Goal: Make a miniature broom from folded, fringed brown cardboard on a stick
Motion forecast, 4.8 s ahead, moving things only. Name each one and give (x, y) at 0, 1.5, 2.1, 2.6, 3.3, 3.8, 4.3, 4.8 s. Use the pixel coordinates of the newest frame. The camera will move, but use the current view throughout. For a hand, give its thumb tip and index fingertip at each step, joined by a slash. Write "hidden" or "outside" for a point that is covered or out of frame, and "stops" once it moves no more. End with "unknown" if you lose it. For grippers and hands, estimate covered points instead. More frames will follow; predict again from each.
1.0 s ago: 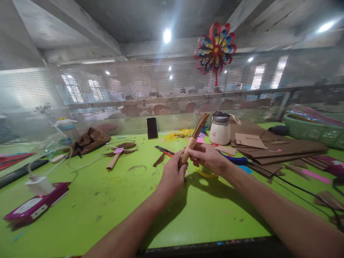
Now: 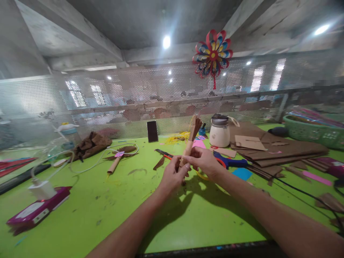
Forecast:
miniature brown cardboard broom: (188, 148) (186, 151) (187, 154) (190, 152) (189, 153) (188, 155) (191, 151) (190, 152)
left hand: (192, 164)/(188, 162) (187, 159)/(189, 162) (184, 160)/(189, 164) (192, 164)/(189, 161) (191, 163)/(189, 164) (187, 163)/(188, 166) (182, 167)/(183, 159) (185, 167)/(185, 166)
right hand: (182, 157)/(187, 158) (192, 144)/(190, 158) (190, 148)/(190, 155) (191, 150)/(190, 151) (196, 142)/(194, 152) (197, 140)/(195, 152) (190, 145)/(196, 155) (191, 148)/(193, 154)

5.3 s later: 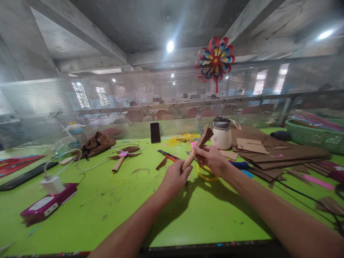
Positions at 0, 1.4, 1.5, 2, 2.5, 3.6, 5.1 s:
miniature brown cardboard broom: (193, 153) (173, 142) (173, 142) (176, 142) (170, 147) (174, 146) (171, 149)
left hand: (191, 168)/(190, 171) (178, 150)/(181, 149) (178, 150)/(182, 149) (175, 149)/(176, 150) (171, 149)/(172, 150) (176, 149)/(179, 150) (172, 152)/(175, 152)
right hand: (194, 148)/(196, 154) (181, 167)/(175, 155) (180, 167)/(174, 155) (171, 180)/(179, 187) (168, 183)/(179, 192) (174, 183)/(184, 187) (174, 185)/(181, 194)

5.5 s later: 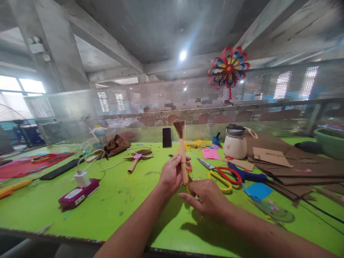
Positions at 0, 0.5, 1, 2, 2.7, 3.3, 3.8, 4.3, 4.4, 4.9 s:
miniature brown cardboard broom: (183, 153) (185, 153) (187, 154) (185, 153) (180, 151) (206, 165) (214, 165) (217, 169) stops
left hand: (181, 157)/(185, 155) (185, 158)/(185, 153) (186, 159)/(187, 154) (185, 157)/(183, 153) (180, 155)/(181, 152) (206, 172)/(205, 166) (218, 182)/(211, 193) (216, 185)/(207, 193) (215, 186)/(205, 193) (205, 191)/(200, 193)
right hand: (182, 194)/(194, 200) (193, 177)/(190, 175) (193, 178)/(191, 178) (196, 206)/(190, 205) (188, 187)/(203, 200) (206, 152)/(204, 162) (214, 145)/(212, 156) (215, 146)/(212, 157) (215, 146)/(212, 157) (213, 148)/(211, 158)

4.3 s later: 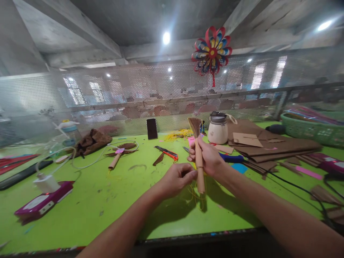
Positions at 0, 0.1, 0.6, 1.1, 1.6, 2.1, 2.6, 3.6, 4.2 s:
miniature brown cardboard broom: (199, 157) (199, 157) (198, 157) (193, 159) (186, 157) (168, 142) (166, 142) (166, 145) (170, 143)
left hand: (198, 172)/(190, 182) (197, 173)/(188, 181) (188, 179)/(183, 182) (195, 163)/(195, 164) (192, 162)/(191, 166) (173, 148)/(176, 151) (169, 146)/(171, 147) (168, 150)/(171, 150) (175, 153)/(174, 151)
right hand: (198, 134)/(194, 146) (197, 135)/(194, 146) (195, 137)/(193, 147) (191, 140)/(188, 151) (188, 141)/(183, 152) (172, 164)/(178, 177) (175, 161)/(181, 170) (178, 175)/(178, 175) (180, 163)/(180, 169)

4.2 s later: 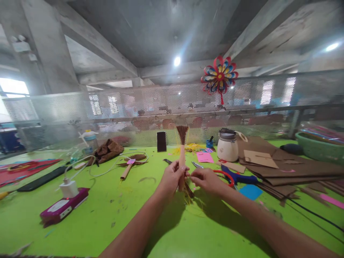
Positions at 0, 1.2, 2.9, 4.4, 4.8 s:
miniature brown cardboard broom: (182, 157) (166, 150) (173, 154) (181, 156) (182, 157)
blue hot glue gun: (239, 177) (239, 177) (249, 157) (200, 164) (200, 163)
left hand: (187, 167)/(186, 164) (172, 160)/(171, 162) (172, 161)/(176, 166) (184, 165)/(183, 171) (185, 166)/(184, 171)
right hand: (191, 178)/(191, 183) (212, 161)/(211, 166) (252, 164)/(250, 157) (205, 164)/(202, 175) (205, 164)/(204, 176)

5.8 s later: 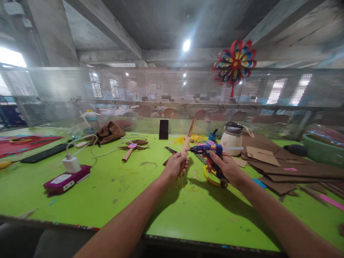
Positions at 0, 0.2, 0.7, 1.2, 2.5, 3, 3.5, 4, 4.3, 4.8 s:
miniature brown cardboard broom: (186, 145) (185, 146) (186, 145) (186, 146) (185, 145) (185, 145) (181, 142) (151, 127) (152, 127) (157, 131)
blue hot glue gun: (209, 151) (208, 151) (210, 151) (210, 151) (215, 155) (229, 155) hidden hidden hidden (235, 165)
left hand: (188, 154)/(187, 159) (187, 155)/(187, 158) (187, 155)/(187, 158) (186, 156)/(187, 158) (186, 154)/(187, 155) (185, 154)/(186, 155) (181, 152)/(183, 152) (155, 136)/(155, 138) (155, 137)/(157, 138) (161, 140)/(162, 142)
right hand: (210, 154)/(209, 168) (209, 154)/(210, 169) (210, 154)/(211, 168) (210, 154)/(211, 168) (210, 159)/(213, 158) (230, 162)/(230, 160) (224, 157)/(221, 157) (203, 155)/(201, 159) (208, 155)/(206, 158) (175, 159)/(169, 155)

